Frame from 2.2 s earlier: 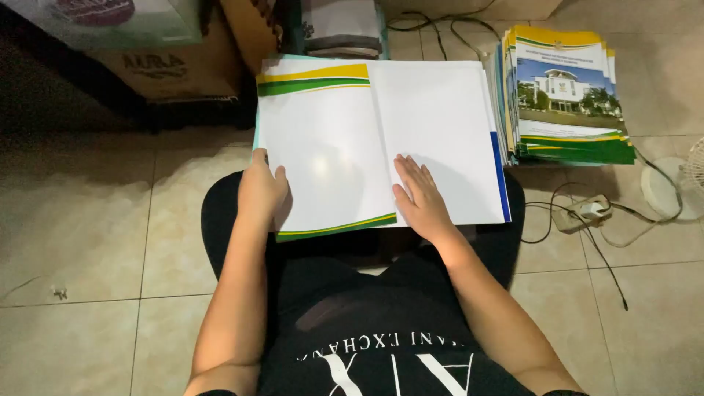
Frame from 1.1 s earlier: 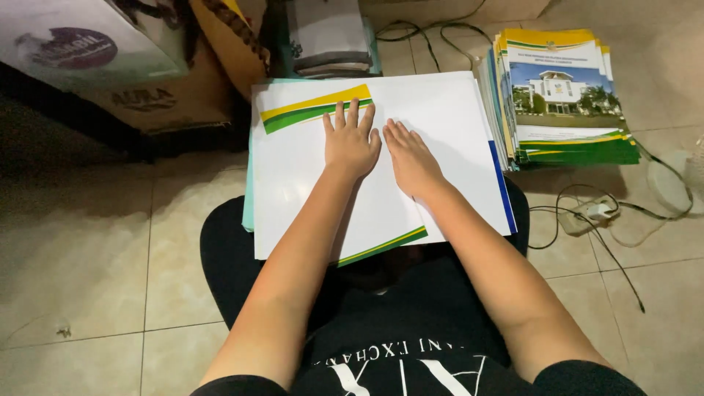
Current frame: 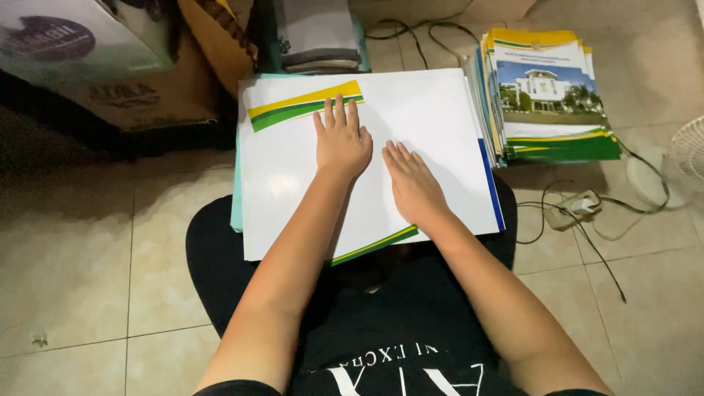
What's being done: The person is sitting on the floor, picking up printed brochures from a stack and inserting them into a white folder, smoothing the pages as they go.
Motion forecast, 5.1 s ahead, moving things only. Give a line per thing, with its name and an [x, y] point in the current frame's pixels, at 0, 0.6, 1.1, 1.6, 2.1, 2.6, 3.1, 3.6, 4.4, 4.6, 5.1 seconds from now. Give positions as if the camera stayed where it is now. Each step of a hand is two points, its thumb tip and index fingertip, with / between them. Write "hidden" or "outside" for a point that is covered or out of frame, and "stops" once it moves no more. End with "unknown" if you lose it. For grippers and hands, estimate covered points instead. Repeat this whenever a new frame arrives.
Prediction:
left hand: [361, 131]/[351, 104] [348, 114]/[341, 89] [341, 122]/[334, 95] [341, 124]/[335, 97] [344, 126]/[335, 97] [350, 113]/[344, 89] [336, 113]/[330, 85] [337, 114]/[334, 90] [346, 124]/[338, 98] [367, 136]/[362, 110] [352, 134]/[347, 105]
right hand: [396, 175]/[384, 149] [391, 175]/[371, 150] [372, 132]/[354, 106] [390, 176]/[377, 151] [374, 126]/[361, 101] [400, 209]/[382, 185] [365, 124]/[346, 98] [398, 201]/[385, 174] [386, 182]/[377, 157] [401, 211]/[389, 183] [373, 124]/[359, 98]

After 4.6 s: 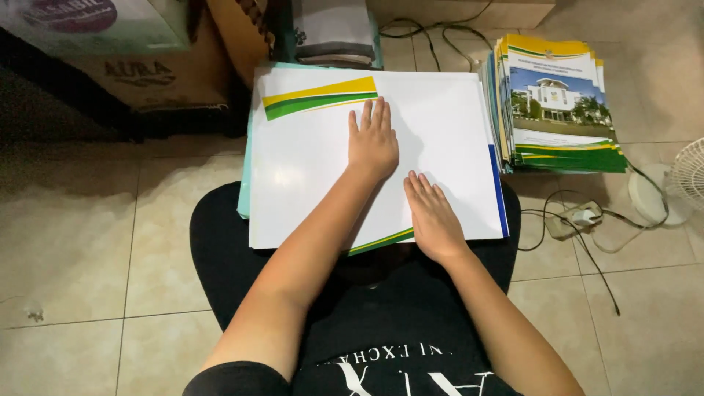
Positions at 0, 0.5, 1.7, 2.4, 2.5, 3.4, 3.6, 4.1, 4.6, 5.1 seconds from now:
yellow and green printed folder with building photo: [347, 165] [344, 159] [339, 165] [344, 165] [344, 164] [395, 100] [353, 110] [397, 149] [566, 90] [560, 96]
left hand: [389, 132]/[385, 106] [374, 128]/[372, 99] [365, 134]/[358, 104] [364, 134]/[360, 106] [364, 134]/[360, 106] [400, 172]/[366, 108] [412, 190]/[388, 167] [412, 185]/[393, 191] [397, 163]/[404, 159] [406, 167]/[410, 153]
right hand: [418, 208]/[407, 180] [395, 121]/[383, 94] [373, 107]/[360, 81] [409, 211]/[407, 185] [408, 211]/[406, 189] [453, 166]/[451, 167] [412, 189]/[409, 188] [465, 196]/[460, 179] [557, 175]/[582, 149] [559, 145]/[567, 148]

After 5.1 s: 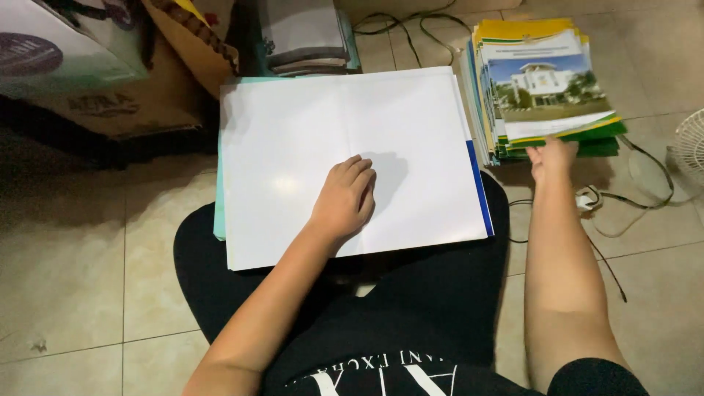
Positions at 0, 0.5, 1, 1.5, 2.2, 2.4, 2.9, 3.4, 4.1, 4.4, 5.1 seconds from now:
yellow and green printed folder with building photo: [544, 84] [530, 94] stops
yellow and green printed folder with building photo: [352, 167] [352, 167] [344, 170] [338, 182] [346, 172] [350, 166] [349, 165] [340, 177] [292, 183] [301, 184] [296, 188]
left hand: [370, 187]/[373, 172] [367, 192]/[372, 175] [362, 196]/[368, 180] [360, 192]/[366, 184] [361, 196]/[367, 188] [364, 195]/[372, 187] [356, 186]/[358, 175] [361, 185]/[367, 178] [195, 172]/[248, 160] [261, 202]/[249, 190] [268, 215]/[247, 202]
right hand: [550, 135]/[560, 136] [493, 193]/[487, 187] [469, 193]/[480, 189] [469, 195]/[475, 171] [465, 202]/[483, 188] [465, 205]/[485, 192] [481, 202]/[487, 189] [441, 217]/[443, 179] [380, 215]/[381, 192] [388, 206]/[384, 184] [393, 196]/[390, 172]

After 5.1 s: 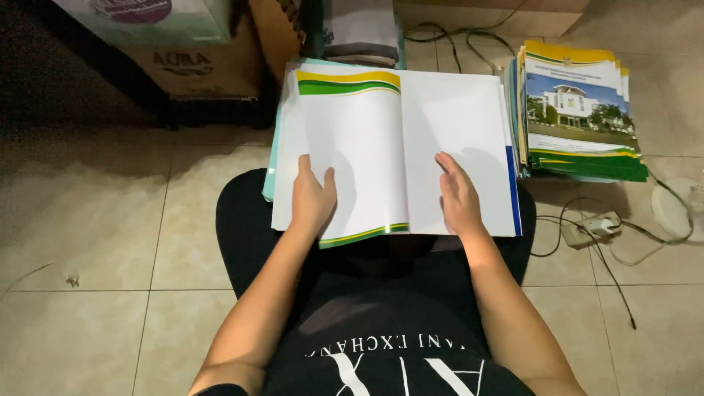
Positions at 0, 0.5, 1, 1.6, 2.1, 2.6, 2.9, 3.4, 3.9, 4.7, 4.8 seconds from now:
yellow and green printed folder with building photo: [354, 154] [368, 167] [366, 163] stops
left hand: [328, 171]/[308, 158] [332, 183]/[313, 168] [410, 122]/[406, 98] [397, 118]/[396, 92] stops
right hand: [443, 176]/[442, 155] [415, 193]/[419, 164] [422, 194]/[420, 166] [428, 182]/[423, 157] [417, 104]/[409, 82] [435, 198]/[420, 174] [423, 147]/[408, 126] [423, 153]/[411, 128] [419, 122]/[406, 98] [428, 174]/[420, 149] [424, 146]/[417, 124]

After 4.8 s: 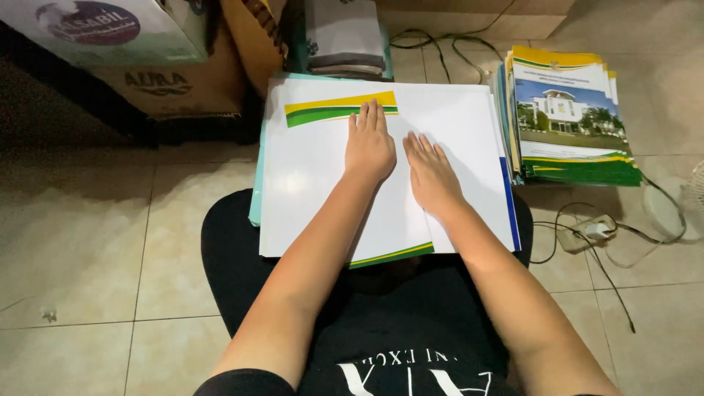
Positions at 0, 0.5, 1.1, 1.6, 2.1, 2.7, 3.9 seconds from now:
yellow and green printed folder with building photo: [357, 178] [357, 178] [355, 162] [358, 160] [356, 180] stops
left hand: [382, 135]/[379, 107] [384, 132]/[378, 106] [399, 116]/[396, 92] [404, 146]/[401, 120] [396, 133]/[379, 104] [378, 133]/[377, 109] [382, 134]/[384, 109]
right hand: [414, 162]/[405, 139] [411, 156]/[404, 131] [430, 212]/[420, 185] [427, 214]/[420, 187] [420, 226]/[419, 215] [398, 120]/[384, 97] [402, 122]/[394, 97]

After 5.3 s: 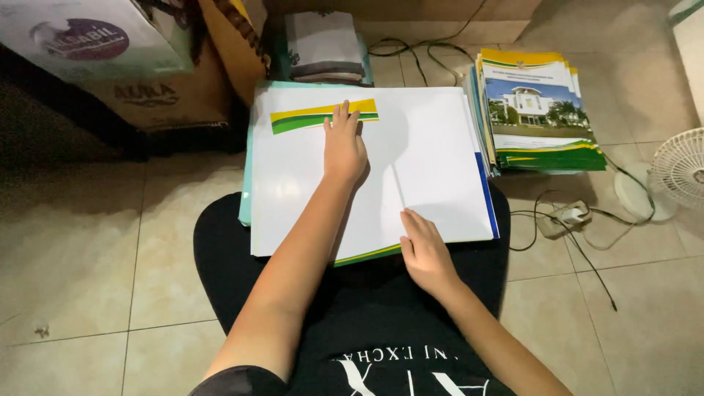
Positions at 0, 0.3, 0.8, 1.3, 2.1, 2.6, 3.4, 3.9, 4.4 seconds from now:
yellow and green printed folder with building photo: [338, 180] [352, 190] [419, 123] [468, 169] [543, 107] [543, 98] [549, 105] stops
left hand: [353, 136]/[358, 113] [360, 164]/[375, 147] [408, 191]/[407, 175] [425, 197]/[423, 188] [436, 245]/[433, 198] [434, 245]/[431, 198] [437, 249]/[430, 206] [409, 193]/[416, 190] [407, 183]/[411, 191]
right hand: [404, 238]/[402, 211] [396, 216]/[392, 209] [437, 208]/[435, 195] [494, 239]/[490, 231] [541, 149]/[548, 154] [493, 134]/[504, 136] [480, 202]/[497, 194] [424, 226]/[424, 197] [408, 228]/[415, 195]

